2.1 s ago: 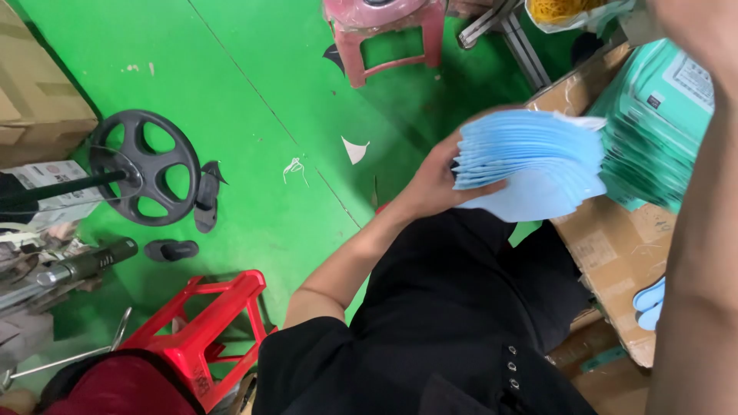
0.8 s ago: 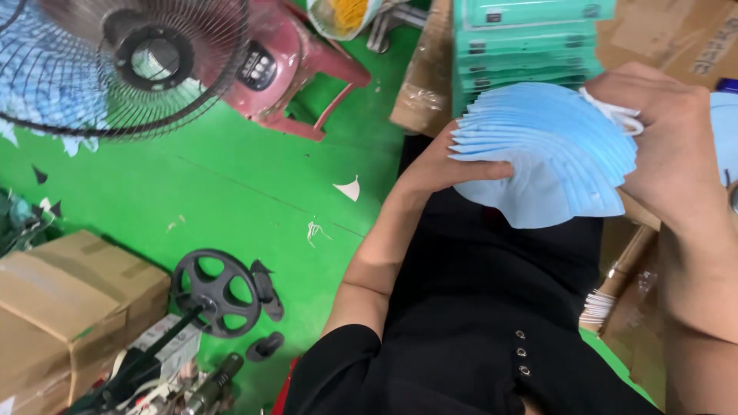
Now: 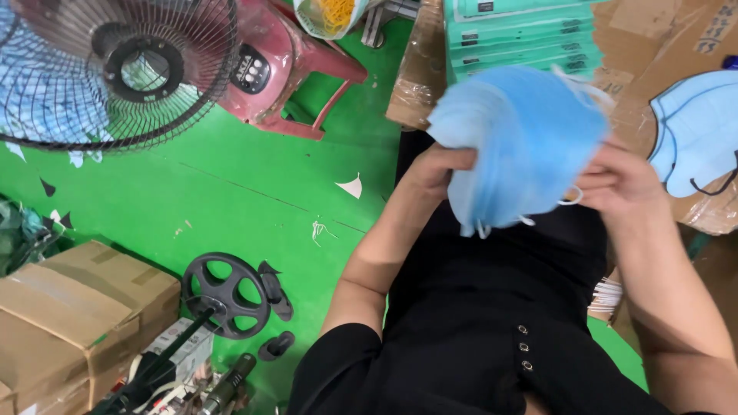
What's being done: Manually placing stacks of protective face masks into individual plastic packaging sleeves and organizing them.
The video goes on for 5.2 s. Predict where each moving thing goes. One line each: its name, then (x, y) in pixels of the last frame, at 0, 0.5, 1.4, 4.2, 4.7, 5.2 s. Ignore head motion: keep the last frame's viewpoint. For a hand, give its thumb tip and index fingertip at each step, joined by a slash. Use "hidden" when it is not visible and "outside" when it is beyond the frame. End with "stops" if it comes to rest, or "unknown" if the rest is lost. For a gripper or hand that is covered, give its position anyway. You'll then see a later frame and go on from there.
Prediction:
stack of blue face masks: (517, 144) (542, 166) (576, 149) hidden hidden hidden
stack of blue face masks: hidden hidden hidden outside (629, 150) (616, 146)
left hand: (473, 161)/(499, 138) (532, 189)/(543, 155) (545, 164)/(543, 135) outside (599, 188)/(608, 93) (584, 178)/(582, 90)
right hand: (601, 150)/(596, 159) (545, 255)/(528, 220) (607, 147)/(608, 130) outside (620, 167)/(713, 104) (586, 170)/(700, 97)

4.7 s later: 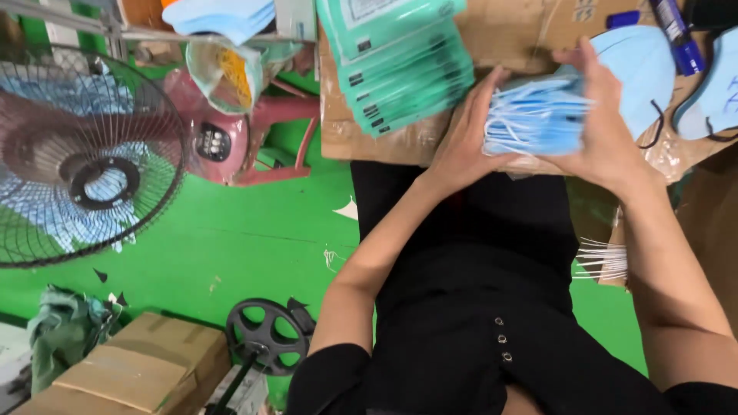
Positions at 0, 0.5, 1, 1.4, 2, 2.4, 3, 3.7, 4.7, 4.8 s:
stack of blue face masks: (536, 118) (531, 114) (577, 29) (441, 32) (494, 70) (490, 53) (476, 78) (554, 144) hidden hidden
green and clear plastic sleeve: (386, 17) (386, 17) (390, 7) (360, 13) outside (437, 17) (456, 72) (540, 133) outside outside
left hand: (526, 159)/(495, 71) (522, 147)/(486, 67) (419, 35)/(413, 25) (415, 19)/outside (457, 94)/(448, 74) (458, 85)/(446, 67) (468, 145)/(470, 120) (461, 113)/(460, 108) outside unknown
right hand: (539, 134)/(589, 56) (507, 146)/(582, 49) (613, 36)/(623, 10) (468, 6)/outside (502, 48)/(522, 27) (500, 56)/(529, 33) (525, 93)/(543, 66) (628, 71)/(635, 78) outside outside

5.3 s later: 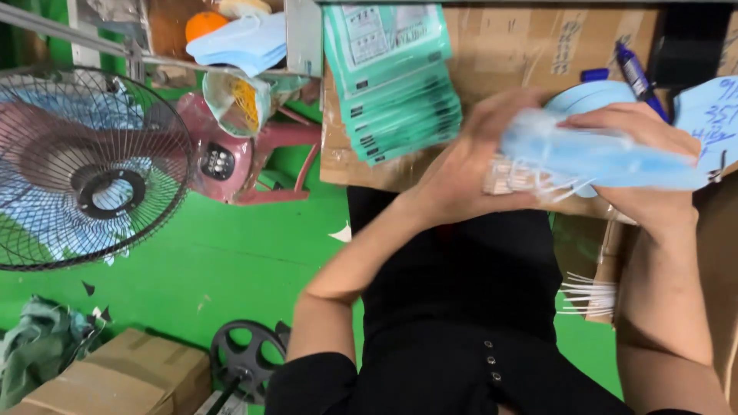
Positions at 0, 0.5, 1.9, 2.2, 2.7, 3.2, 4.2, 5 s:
stack of blue face masks: (594, 156) (525, 158) (459, 74) (434, 89) (484, 111) (470, 95) (529, 181) hidden
green and clear plastic sleeve: (386, 44) (386, 44) (369, 42) (343, 59) (420, 51) (399, 40) (537, 184) hidden
left hand: (535, 186)/(545, 106) (515, 189)/(486, 106) (391, 51)/(398, 45) (409, 75)/(411, 65) (469, 140)/(462, 127) (446, 114)/(434, 95) (446, 141)/(450, 130) (336, 108)/(318, 84)
right hand: (572, 163)/(583, 120) (512, 185)/(597, 94) (501, 52)/(502, 19) (466, 68)/(470, 51) (522, 85)/(533, 91) (492, 135)/(489, 117) (601, 106)/(601, 92) unknown

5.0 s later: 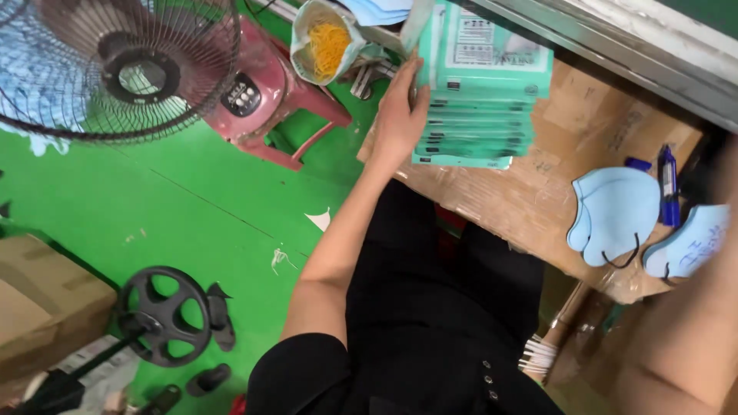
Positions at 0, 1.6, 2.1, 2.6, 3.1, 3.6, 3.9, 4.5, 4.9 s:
stack of blue face masks: hidden outside (637, 180) (619, 204) (612, 201) (602, 201) (661, 162) (570, 129) (606, 137)
green and clear plastic sleeve: (487, 52) (510, 62) (510, 62) (510, 62) (510, 62) (510, 62) (530, 50) (515, 51) (625, 49)
pile of green plastic sleeves: (479, 92) (566, 83) stops
left hand: (429, 87)/(423, 55) outside (548, 219)/(563, 126) (546, 209)/(563, 173) (547, 223)/(565, 166) (546, 211)/(557, 169) (528, 111)/(536, 96) (528, 116)/(545, 91) (584, 128)/(605, 118)

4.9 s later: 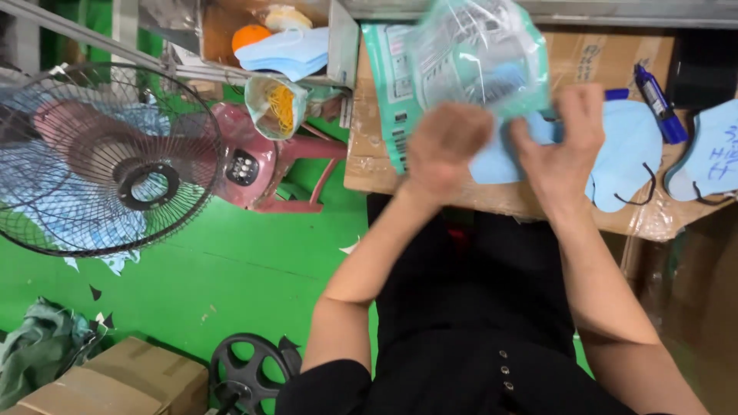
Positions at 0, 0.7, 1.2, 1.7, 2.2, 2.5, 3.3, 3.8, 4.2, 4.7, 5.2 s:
stack of blue face masks: (507, 133) (498, 98) (539, 98) (552, 151) (556, 183) (539, 174) outside stops
green and clear plastic sleeve: (475, 63) (459, 59) (539, 89) (572, 137) (581, 172) (564, 164) outside stops
stack of blue face masks: outside outside outside outside outside outside (628, 123) (539, 148) (531, 159) (547, 138) (614, 3)
green and clear plastic sleeve: (390, 71) (390, 71) (390, 71) (390, 71) (390, 71) (390, 71) (390, 71) (390, 71) (390, 71) (390, 71) (408, 75)
left hand: (485, 132)/(492, 121) (475, 125)/(461, 108) (529, 148)/(546, 113) (470, 134)/(468, 115) (488, 149)/(487, 147) (512, 139)/(511, 137) (559, 143)/(616, 97) (537, 170)/(519, 108) (535, 180)/(501, 118) (504, 169)/(488, 127) (430, 108)/(434, 103)
right hand: (515, 118)/(535, 116) (506, 140)/(498, 129) (596, 133)/(622, 103) (627, 119)/(636, 107) (614, 122)/(612, 126) (577, 132)/(579, 135) (593, 114)/(613, 69) (534, 166)/(581, 96) (519, 177)/(566, 110) (573, 151)/(580, 132) outside

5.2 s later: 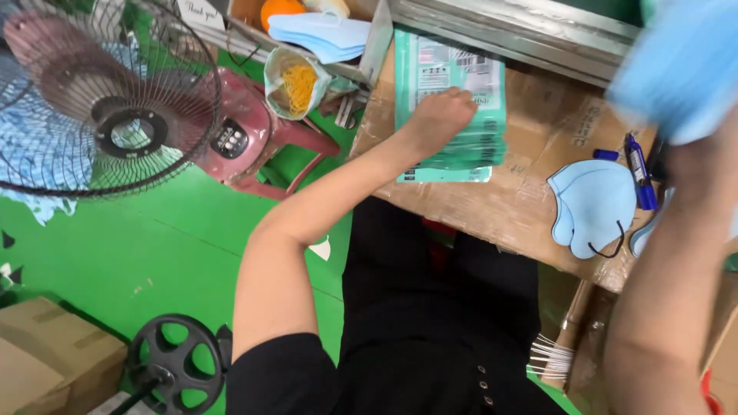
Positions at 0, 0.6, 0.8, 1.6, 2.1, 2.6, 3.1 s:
stack of blue face masks: (680, 63) (511, 103) outside (513, 166) (530, 149) (544, 95) (537, 174)
green and clear plastic sleeve: (452, 78) (434, 72) (460, 68) (483, 81) (503, 82) (528, 88) (503, 160)
left hand: (458, 117)/(464, 113) (465, 105)/(468, 98) (467, 99)/(467, 93) (484, 116)/(485, 106) (487, 146)/(479, 120) (527, 181)/(534, 162) (550, 182)/(564, 154)
right hand: (709, 67)/(701, 52) (546, 89)/(533, 78) outside (521, 150)/(539, 144) (552, 138)/(575, 125) (538, 156)/(531, 152) (546, 194)/(566, 175)

